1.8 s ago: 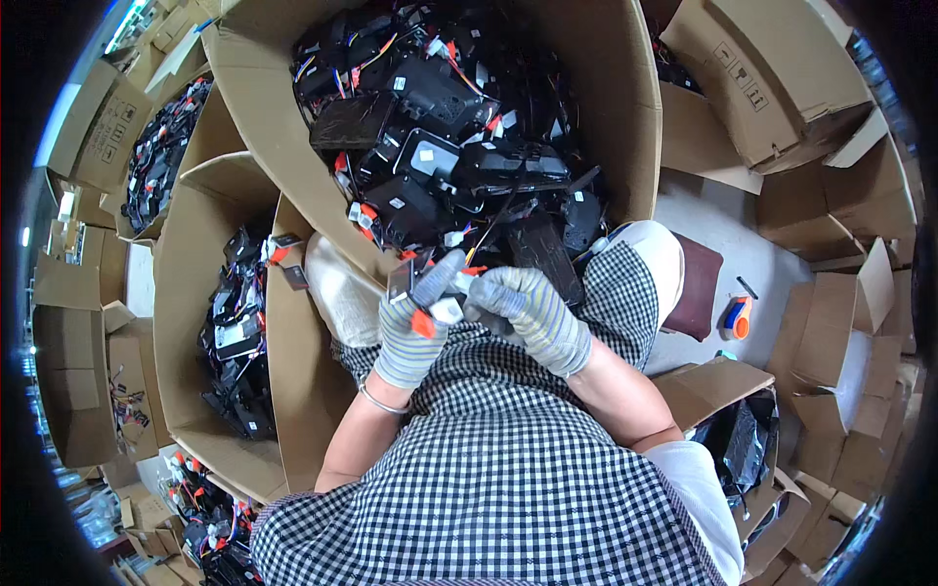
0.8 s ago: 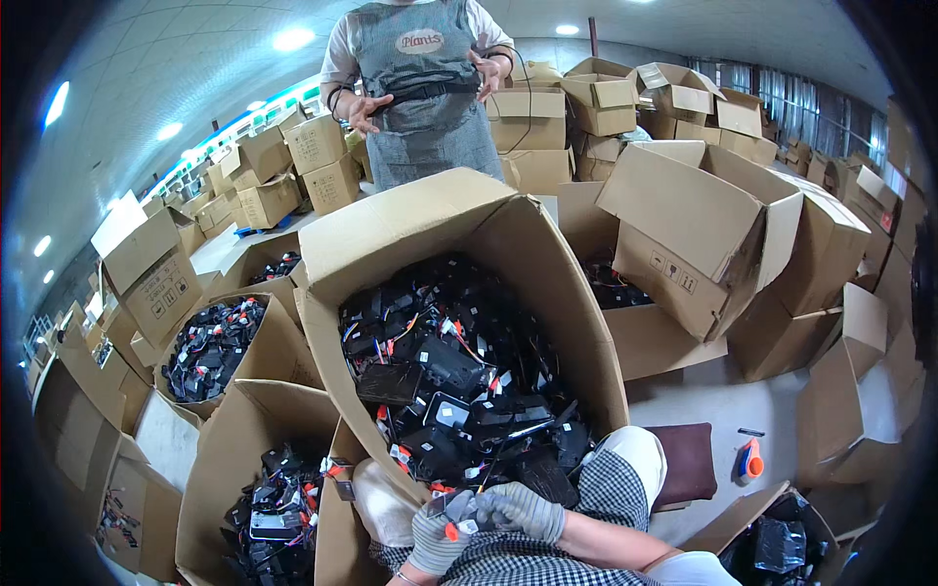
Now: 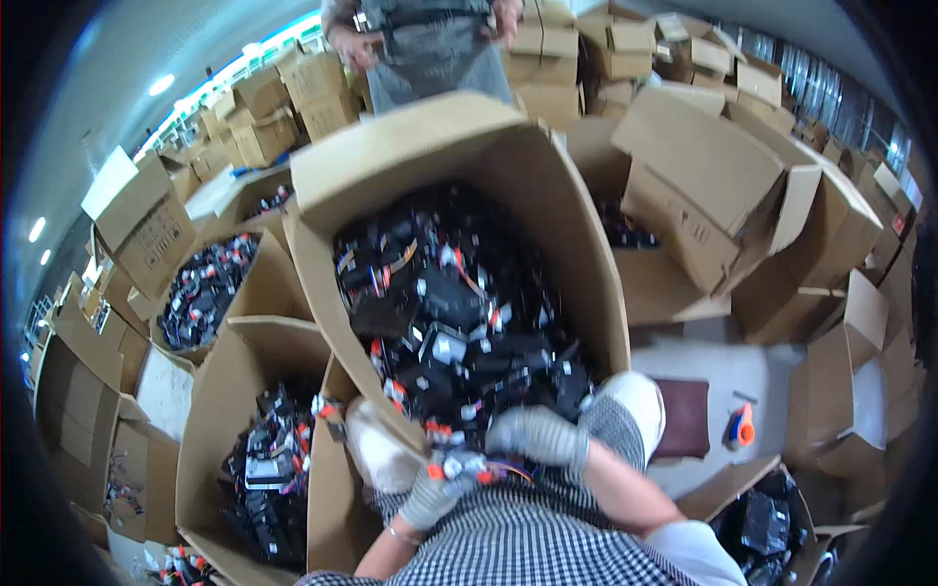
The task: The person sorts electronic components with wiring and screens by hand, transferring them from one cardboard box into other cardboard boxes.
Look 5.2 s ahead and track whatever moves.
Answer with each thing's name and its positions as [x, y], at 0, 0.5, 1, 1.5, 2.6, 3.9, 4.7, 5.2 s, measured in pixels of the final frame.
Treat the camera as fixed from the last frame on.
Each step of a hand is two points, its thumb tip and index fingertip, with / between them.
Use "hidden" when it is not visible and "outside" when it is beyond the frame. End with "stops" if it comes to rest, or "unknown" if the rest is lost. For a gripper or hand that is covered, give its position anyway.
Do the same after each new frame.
bunch of black display modules with wires: [476, 461] [499, 458] [474, 443] [422, 466] [485, 443] [449, 447] [463, 459] [461, 459]
test cable with white plug: [476, 466] [482, 487] [451, 448] [598, 279] [555, 219] [444, 420] [461, 463] [475, 374]
black display module with wires: [510, 356] [471, 350] [488, 351] [495, 422] hidden hidden hidden hidden
black display module with wires: hidden hidden hidden hidden [459, 261] [461, 359] [466, 378] [447, 392]
left hand: [473, 480]/[472, 462] [486, 494]/[491, 474] [452, 457]/[452, 454] [348, 458]/[333, 437] [441, 427]/[472, 413] [431, 432]/[415, 409] [434, 466]/[446, 460] [418, 472]/[427, 468]
right hand: [501, 435]/[500, 437] [514, 350]/[514, 337] [500, 432]/[480, 432] [613, 304]/[604, 304] [548, 254]/[527, 258] [451, 410]/[451, 433] [466, 460]/[467, 475] [492, 377]/[485, 392]

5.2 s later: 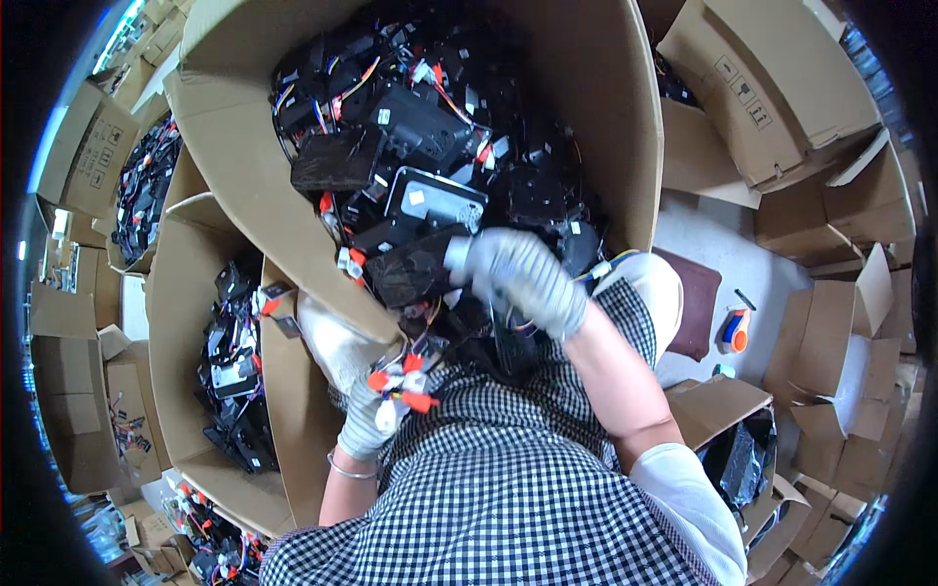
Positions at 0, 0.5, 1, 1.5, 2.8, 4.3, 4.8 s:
bunch of black display modules with wires: [440, 355] [432, 339] [401, 307] [417, 324] [452, 326] [442, 303] [416, 309]
test cable with white plug: [459, 255] [501, 125] [435, 338] [423, 299] [458, 393] [680, 337] [465, 332]
black display module with wires: [421, 264] [421, 268] [417, 283] [404, 277] [406, 286] hidden hidden
black display module with wires: hidden [530, 245] [446, 220] [446, 212] [484, 158] [470, 282] [433, 281]
left hand: [388, 377]/[399, 368] [381, 363]/[401, 348] [371, 322]/[377, 286] [400, 347]/[391, 307] [402, 363]/[458, 333] [362, 305]/[362, 279] [377, 328]/[383, 301]
right hand: [483, 264]/[472, 278] [497, 139]/[493, 139] [449, 344]/[444, 330] [442, 311]/[434, 298] [516, 178]/[510, 147] [675, 397]/[612, 340] [492, 334]/[462, 367]

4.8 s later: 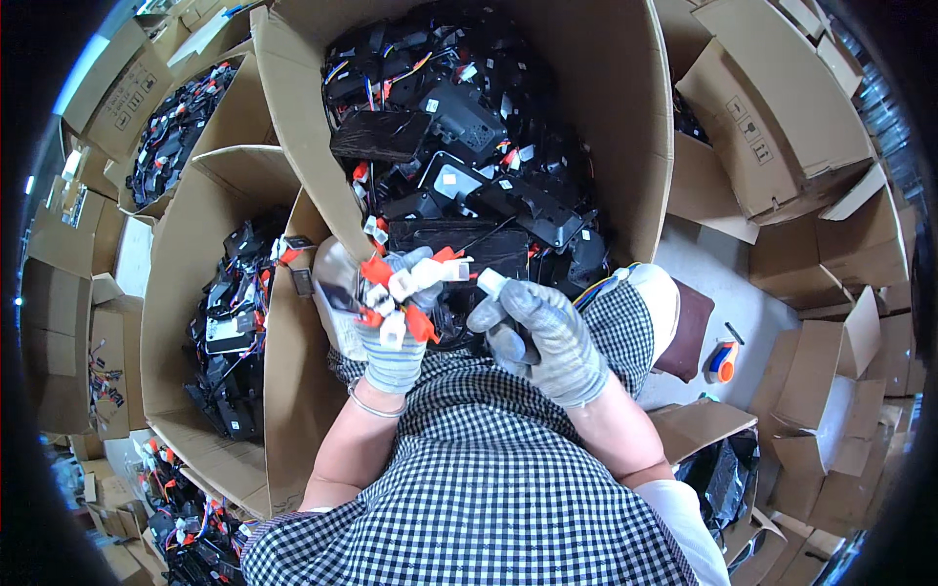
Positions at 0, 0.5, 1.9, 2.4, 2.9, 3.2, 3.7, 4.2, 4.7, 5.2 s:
bunch of black display modules with wires: [432, 278] [452, 294] [448, 301] [248, 358] [234, 328] stops
test cable with white plug: [491, 283] [485, 316] [525, 439] [530, 312] [485, 268] [455, 277] [467, 291] [500, 291] [508, 276] [501, 341]
long black display module with wires: [380, 135] [380, 135] [380, 135] [380, 135] [380, 135] [380, 135] [380, 135] [396, 138] [538, 57] [518, 178]
left hand: [403, 277]/[410, 257] [457, 332]/[468, 291] [377, 322]/[410, 268] [71, 375]/[71, 360] [219, 338]/[208, 309] [261, 362]/[246, 324] [420, 173]/[407, 170] [423, 154]/[415, 159] [554, 116]/[562, 111] [504, 289]/[527, 260]
right hand: [517, 285]/[483, 319] [501, 305]/[489, 336] [577, 431]/[529, 411] [562, 326]/[537, 323] [497, 270]/[495, 288] [466, 281]/[461, 276] [477, 296]/[472, 286] [509, 298]/[501, 285] [515, 297]/[496, 288] [511, 356]/[505, 348]

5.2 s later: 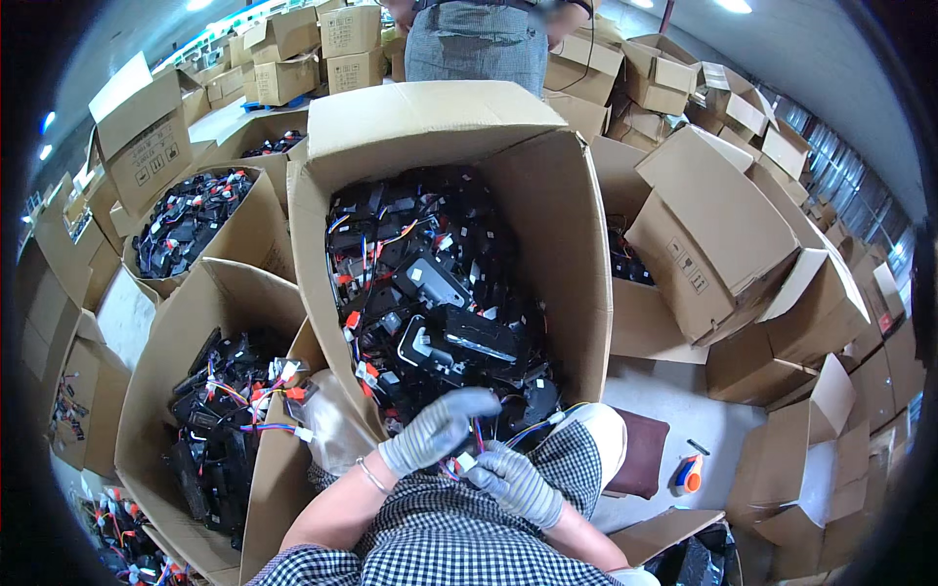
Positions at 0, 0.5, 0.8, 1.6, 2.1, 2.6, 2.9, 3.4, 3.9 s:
test cable with white plug: [465, 463] [572, 419] [512, 427] [454, 484] [446, 477] [461, 343] [409, 305] [428, 451] [482, 364]
long black display module with wires: [481, 337] [477, 346] [479, 354] [468, 349] [453, 339] [452, 356] [455, 419] [449, 411] [454, 450]
left hand: [467, 421]/[486, 401] [467, 415]/[468, 386] [476, 433]/[476, 404] [248, 320]/[220, 272] [182, 279]/[168, 234] [425, 451]/[428, 439] [413, 469]/[421, 456] [397, 439]/[419, 432] [331, 419]/[353, 399]
right hand: [473, 474]/[468, 469] [575, 431]/[545, 428] [527, 435]/[506, 447] [465, 487]/[460, 495] [459, 477]/[444, 477] [459, 362]/[458, 365] [395, 326]/[396, 317] [432, 448]/[449, 446] [484, 385]/[493, 382]

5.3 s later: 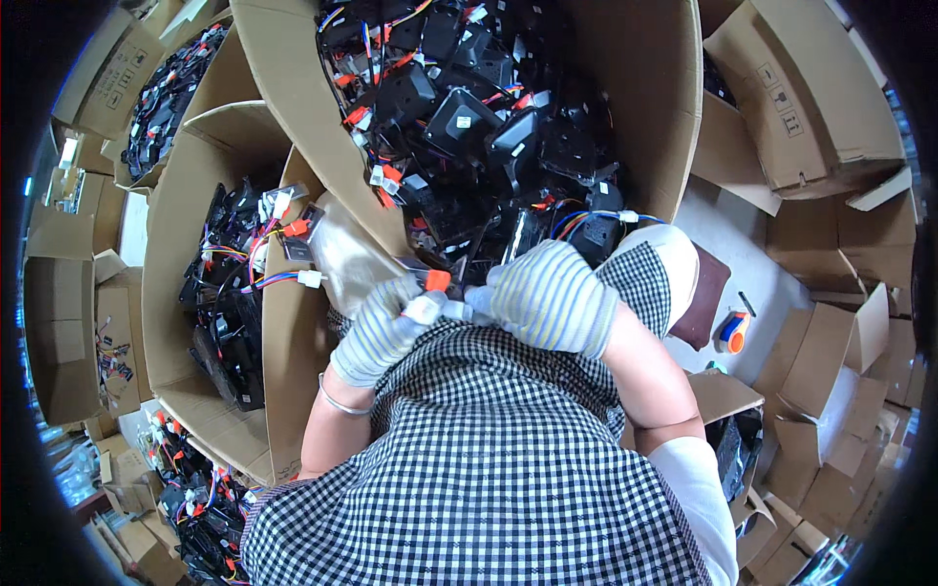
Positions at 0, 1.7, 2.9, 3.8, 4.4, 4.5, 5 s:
test cable with white plug: [456, 309] [379, 179] [503, 266] [475, 287] [479, 324] [498, 352] [504, 386]
long black display module with wires: [506, 249] hidden [489, 290] [489, 285] [489, 281] [486, 279] [476, 286]
squarish black display module with wires: [403, 97] [394, 115] [368, 171] [370, 165] [375, 164] [373, 125] [443, 172]
left hand: [441, 298]/[442, 302] [416, 290]/[433, 274] [435, 277]/[442, 246] [452, 302]/[441, 284] [438, 315]/[460, 317] [465, 355]/[476, 335] [479, 396]/[504, 361]
right hand: [493, 302]/[495, 301] [372, 174]/[367, 181] [520, 265]/[502, 271] [498, 281]/[474, 282] [445, 143]/[429, 133] [448, 134]/[439, 121] [512, 229]/[505, 211]

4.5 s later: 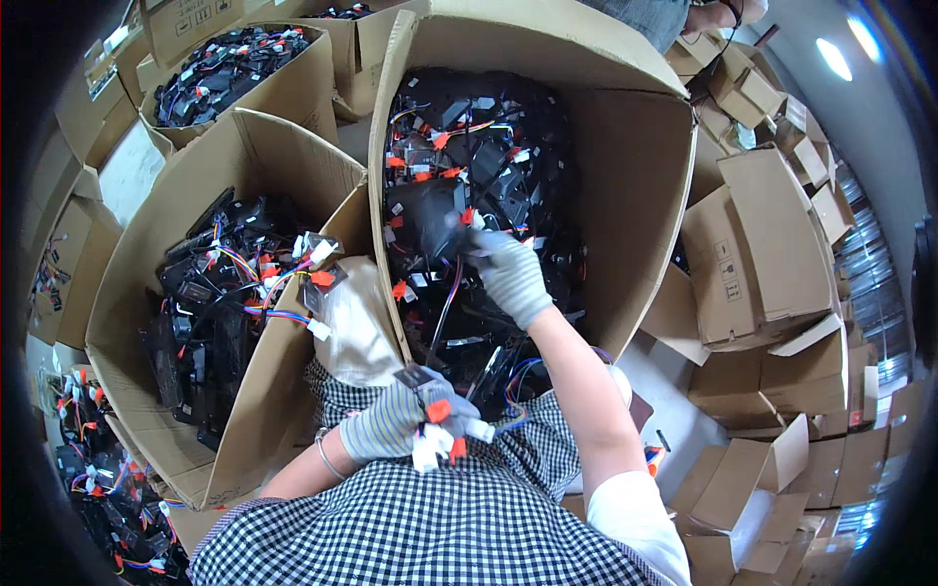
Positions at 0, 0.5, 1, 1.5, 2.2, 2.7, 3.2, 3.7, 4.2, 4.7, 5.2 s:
test cable with white plug: [482, 431] [480, 459] [524, 289] [475, 262] [541, 362] [496, 367] [477, 404] [503, 435] [620, 323] [467, 160] [449, 339]
long black display module with wires: [484, 374] [472, 378] [473, 363] [473, 368] [487, 380] [483, 374] [479, 368] [475, 363] [487, 369] [487, 353] [474, 381]
squarish black display module with wires: [437, 227] [472, 282] [480, 310] hidden hidden hidden hidden hidden hidden hidden hidden
wide black display module with wires: [419, 201] [419, 201] [419, 201] [419, 201] [438, 235] [440, 236] [431, 231] [454, 250] [470, 266] [466, 259] [459, 256]
black display module with wires: hidden hidden hidden hidden [507, 186] [507, 186] [507, 186] [507, 186] [507, 186] [499, 147] [534, 204]
left hand: [454, 429]/[466, 415] [455, 466]/[484, 439] [422, 401]/[430, 369] [416, 379]/[424, 359] [449, 359]/[450, 331] [448, 384]/[464, 353] [455, 415]/[461, 396] [477, 445]/[488, 417] [409, 377]/[427, 362] [437, 397]/[455, 381] [405, 338]/[420, 319]
right hand: [468, 250]/[463, 237] [493, 341]/[489, 325] [522, 307]/[516, 306] [477, 273]/[475, 274] [555, 367]/[528, 365] [500, 368]/[483, 392] [425, 262]/[434, 249] [480, 280]/[471, 269] [632, 361]/[615, 342] [467, 177]/[468, 162] [471, 328]/[463, 304]

